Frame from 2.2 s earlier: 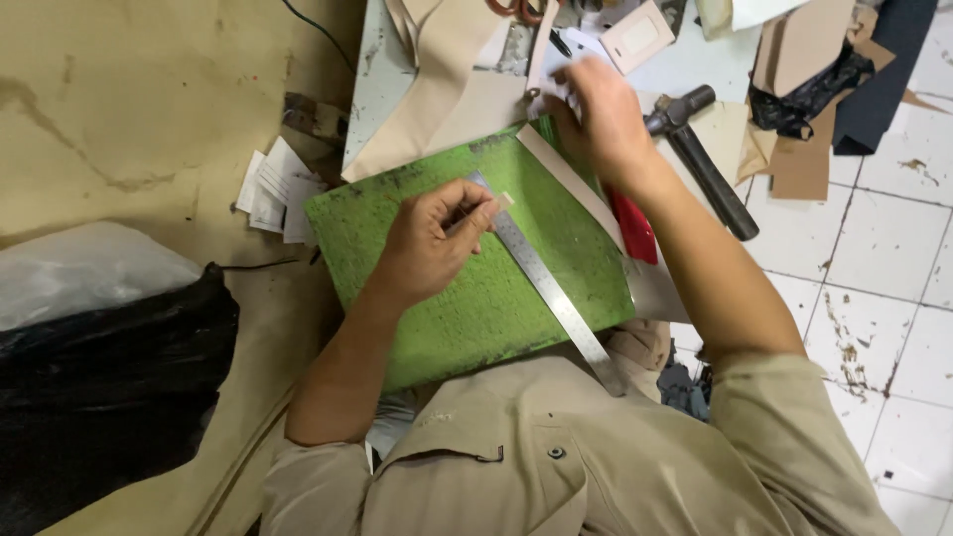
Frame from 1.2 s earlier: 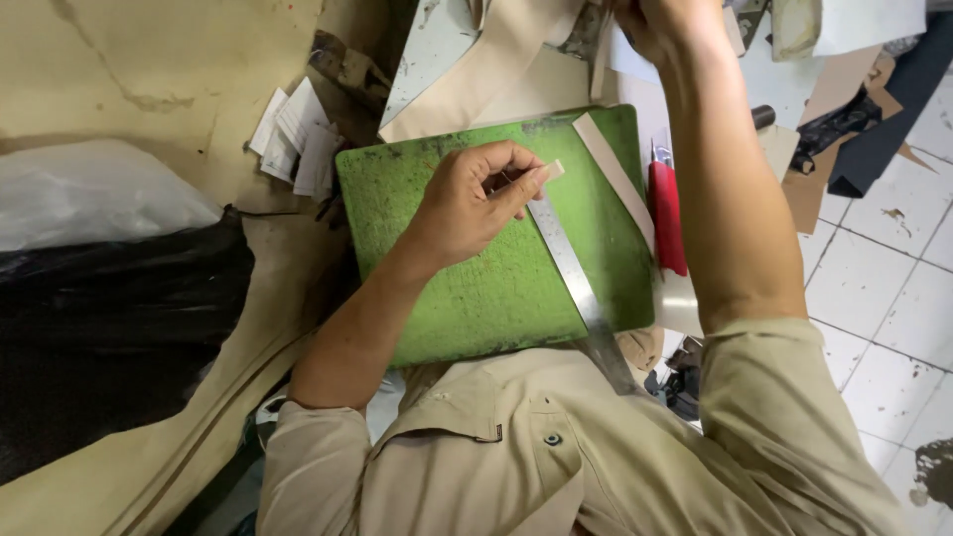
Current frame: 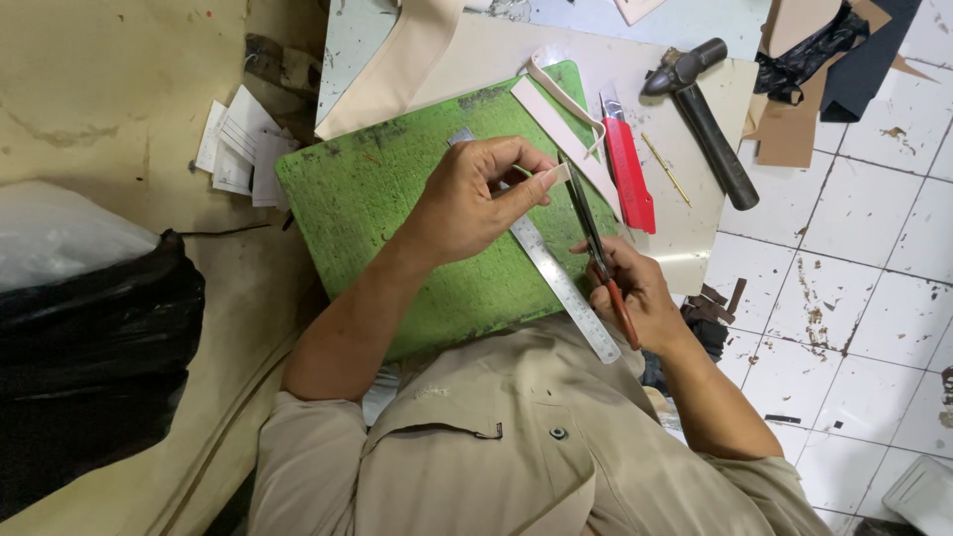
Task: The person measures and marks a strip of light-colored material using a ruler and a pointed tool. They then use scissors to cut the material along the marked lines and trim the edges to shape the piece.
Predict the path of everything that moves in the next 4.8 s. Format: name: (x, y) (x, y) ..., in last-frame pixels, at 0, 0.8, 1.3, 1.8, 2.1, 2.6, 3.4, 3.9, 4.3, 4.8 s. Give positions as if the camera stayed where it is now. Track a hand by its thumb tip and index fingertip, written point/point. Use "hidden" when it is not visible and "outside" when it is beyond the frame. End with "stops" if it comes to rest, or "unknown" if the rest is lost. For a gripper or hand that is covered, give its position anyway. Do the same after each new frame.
narrow beige strip: (545, 176) (542, 177) (541, 178) (536, 181) (536, 180) (546, 182) (546, 187) (546, 187) (550, 183) (485, 199)
orange-handled scissors: (600, 264) (599, 263) (598, 266) (599, 267) (599, 267) (612, 264) (602, 268) (600, 268) (631, 216) (607, 16)
left hand: (552, 173)/(558, 176) (544, 179)/(552, 179) (546, 182)/(553, 182) (549, 183)/(557, 182) (546, 182)/(554, 182) (550, 182)/(556, 185) (544, 187)/(551, 189) (542, 186)/(547, 190) (546, 181)/(550, 185) (480, 214)/(478, 198)
right hand: (595, 290)/(579, 245) (584, 289)/(578, 250) (585, 292)/(575, 249) (589, 295)/(579, 251) (586, 295)/(577, 251) (595, 296)/(588, 249) (587, 294)/(577, 252) (582, 298)/(576, 253) (608, 234)/(621, 201) (606, 55)/outside

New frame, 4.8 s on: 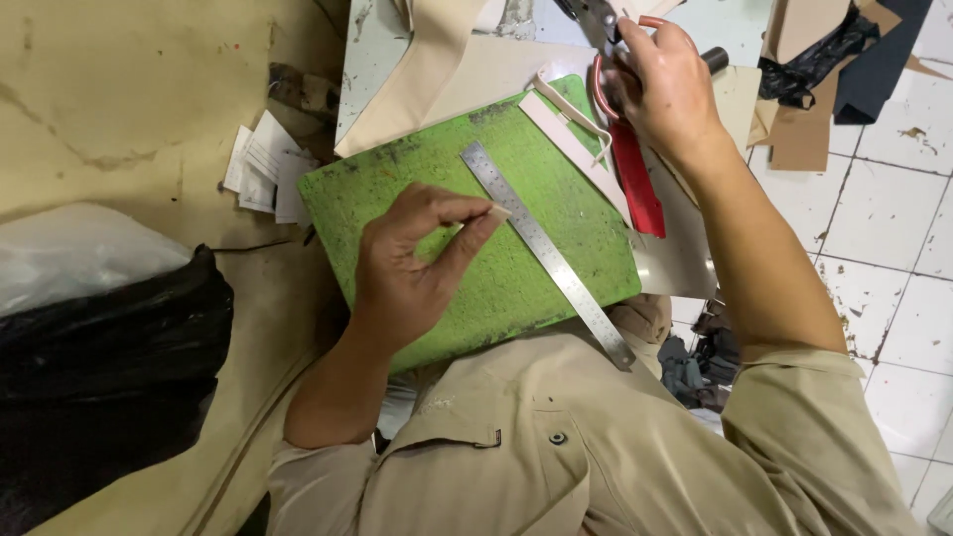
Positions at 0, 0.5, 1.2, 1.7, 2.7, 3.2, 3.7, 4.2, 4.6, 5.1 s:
narrow beige strip: (499, 213) (493, 263) stops
folded beige strap: (570, 109) (558, 102) (552, 203) (551, 202) (563, 211) (563, 211) (563, 211) (563, 211) (558, 218) (561, 65)
orange-handled scissors: (610, 37) (631, 57) stops
steel ruler: (548, 256) (548, 256) (549, 256) (646, 323) (564, 249) (558, 252) (557, 251) (560, 254) (596, 268) (640, 254)
left hand: (496, 227)/(493, 212) (488, 172)/(463, 130) (539, 169)/(535, 161) (559, 198)/(532, 156) (526, 172)/(517, 142) (523, 174)/(516, 148) (527, 173)/(521, 151) (522, 169)/(518, 153) (535, 171)/(516, 148) outside
right hand: (612, 73)/(622, 21) (585, 120)/(586, 127) (580, 343)/(597, 290) (681, 405)/(696, 379) (594, 346)/(608, 314) (584, 350)/(600, 317) (585, 350)/(600, 318) (587, 352)/(605, 320) (625, 357)/(637, 323) (654, 353)/(679, 329)

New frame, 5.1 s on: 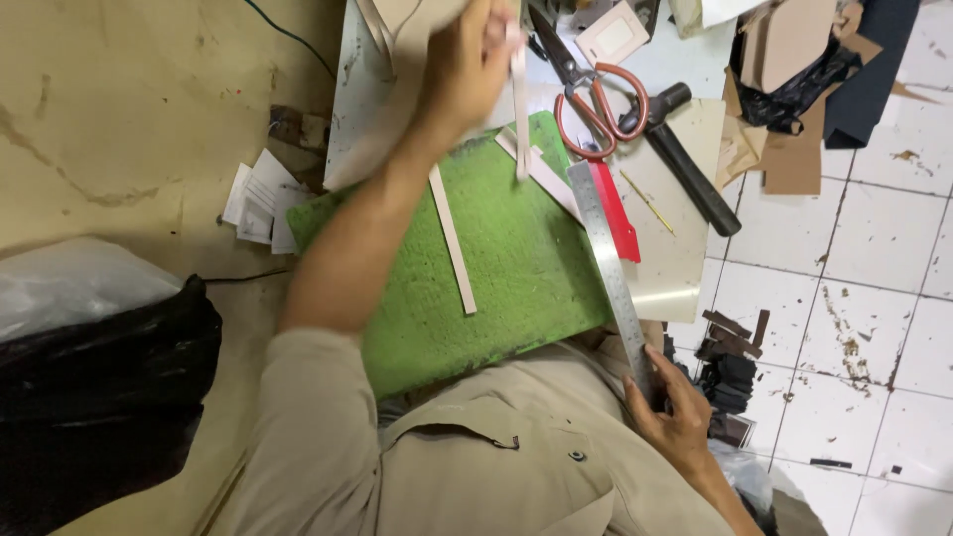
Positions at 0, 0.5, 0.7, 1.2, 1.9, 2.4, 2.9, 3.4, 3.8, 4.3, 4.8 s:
narrow beige strip: (453, 241) (453, 241) (453, 241) (525, 289) (535, 229) stops
steel ruler: (614, 280) (588, 279) (581, 277) (626, 261) (547, 268) (541, 256) (539, 257) (551, 267) stops
thin brass marking tool: (646, 203) (646, 203) (646, 203) (646, 203) (646, 203) (646, 203) (646, 203) (646, 203) (640, 199) (632, 235) (622, 278)
left hand: (517, 37)/(512, 24) (484, 86)/(462, 73) (446, 205)/(434, 151) (492, 246)/(485, 235) (481, 186)/(466, 171) (488, 190)/(471, 174) (486, 191)/(472, 174) (491, 193)/(493, 187) (558, 257)/(494, 190) (564, 265)/(496, 190) (565, 266)/(496, 191)
right hand: (630, 378)/(653, 354) (616, 373)/(632, 344) (609, 367)/(626, 338) (634, 373)/(657, 351) (605, 358)/(606, 330) (604, 343)/(603, 314) (602, 348)/(601, 316) (654, 290)/(657, 274) (655, 232)/(659, 231) (676, 231)/(674, 222) (606, 278)/(618, 276)

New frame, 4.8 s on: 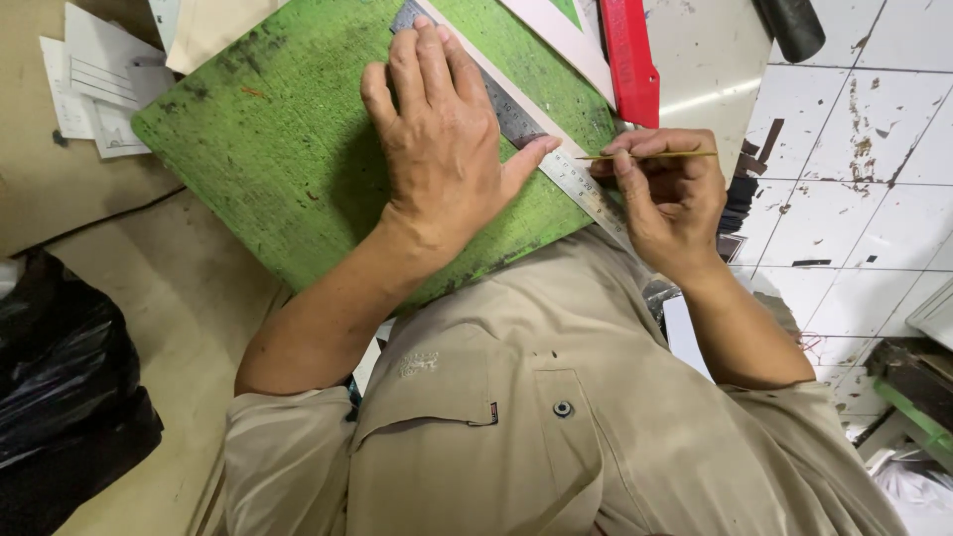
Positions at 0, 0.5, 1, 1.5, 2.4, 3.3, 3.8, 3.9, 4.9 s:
narrow beige strip: (506, 86) (506, 86) (506, 86) (506, 86) (573, 134) (511, 7) outside outside outside
orange-handled scissors: hidden hidden hidden hidden hidden outside outside outside (624, 101)
steel ruler: (536, 141) (535, 141) (537, 142) (538, 143) (499, 195) (423, 161) stops
thin brass marking tool: (648, 155) (643, 160) (643, 163) (692, 179) (633, 273) (543, 141) stops
left hand: (561, 139)/(443, 29) (561, 142)/(445, 29) (561, 143)/(446, 31) (561, 144)/(446, 32) (555, 135)/(563, 91) (493, 22)/(484, 60) outside/(490, 5) outside outside
right hand: (623, 156)/(643, 153) (619, 160)/(638, 155) (617, 162)/(633, 159) (662, 170)/(677, 174) (609, 258)/(611, 217) outside outside outside (601, 167)/(583, 110)

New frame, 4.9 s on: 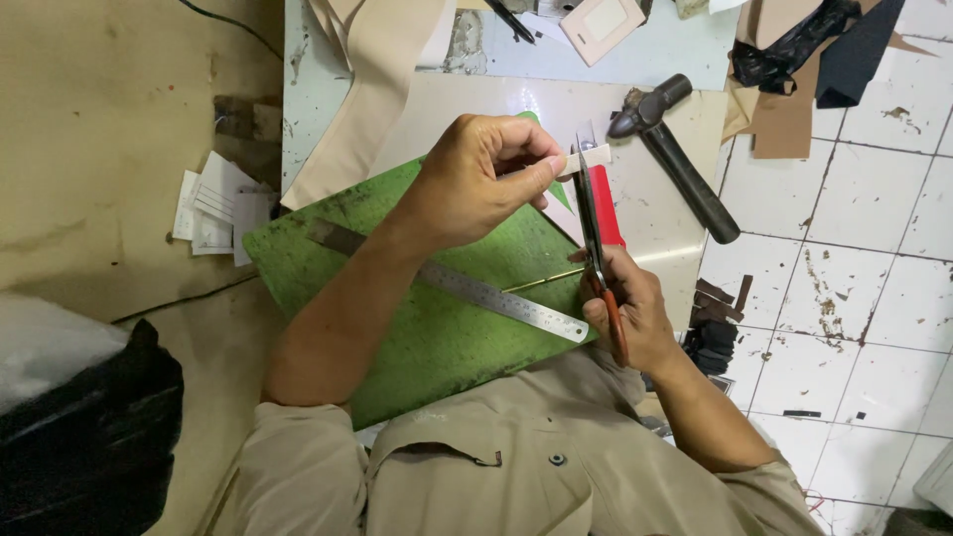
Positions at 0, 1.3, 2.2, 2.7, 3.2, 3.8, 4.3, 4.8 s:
narrow beige strip: (570, 162) (572, 168) (576, 172) (552, 196) (494, 347) (460, 462) (470, 335) (499, 259)
orange-handled scissors: (597, 268) (592, 274) (596, 274) (662, 241) (641, 201) stops
left hand: (554, 171)/(565, 175) (557, 172)/(568, 177) (557, 176)/(569, 179) (541, 188)/(551, 193) (504, 265)/(508, 249) (468, 364)/(470, 334) (452, 253)/(443, 233) (478, 181)/(473, 175)
right hand: (589, 302)/(577, 262) (581, 297)/(572, 262) (581, 301)/(575, 267) (633, 259)/(659, 220) (636, 238)/(651, 197) (551, 279)/(538, 262) (568, 252)/(568, 229) (562, 90)/(570, 69)

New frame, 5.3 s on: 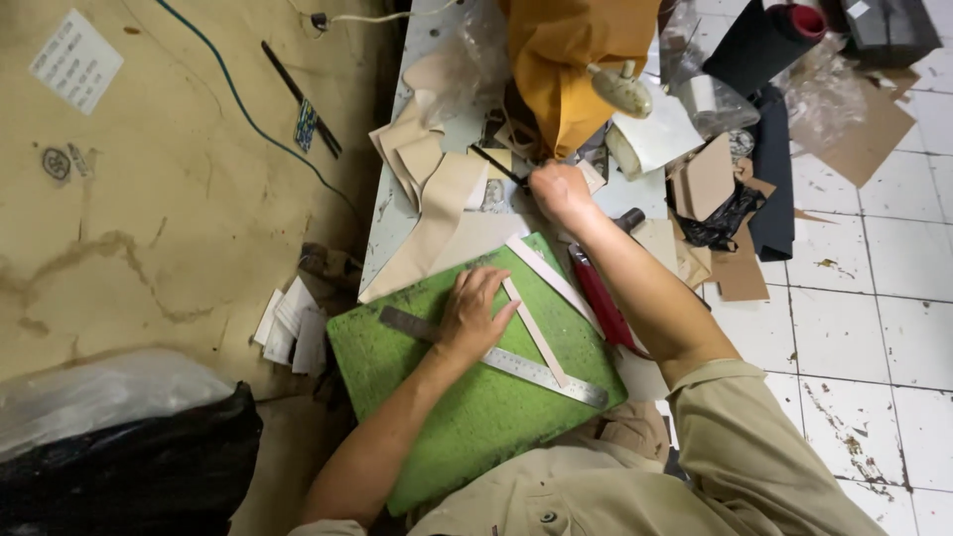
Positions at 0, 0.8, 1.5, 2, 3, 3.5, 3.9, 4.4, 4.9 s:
steel ruler: (496, 357) (476, 375) (467, 381) stops
small white paper template: hidden (609, 331) (543, 325) (528, 310) (527, 307) (527, 307) (527, 308) (527, 308) (532, 314)
left hand: (515, 305)/(507, 276) (505, 375)/(489, 360) (536, 326)/(519, 296) (523, 302)/(514, 284) (520, 317)/(525, 301) stops
right hand: (538, 182)/(542, 187) (590, 340)/(577, 317) (547, 323)/(552, 314) (539, 332)/(545, 319) (539, 333)/(529, 312) (540, 331)/(529, 313) (541, 334)/(530, 314) (544, 334)/(531, 315) (557, 345)/(546, 328)

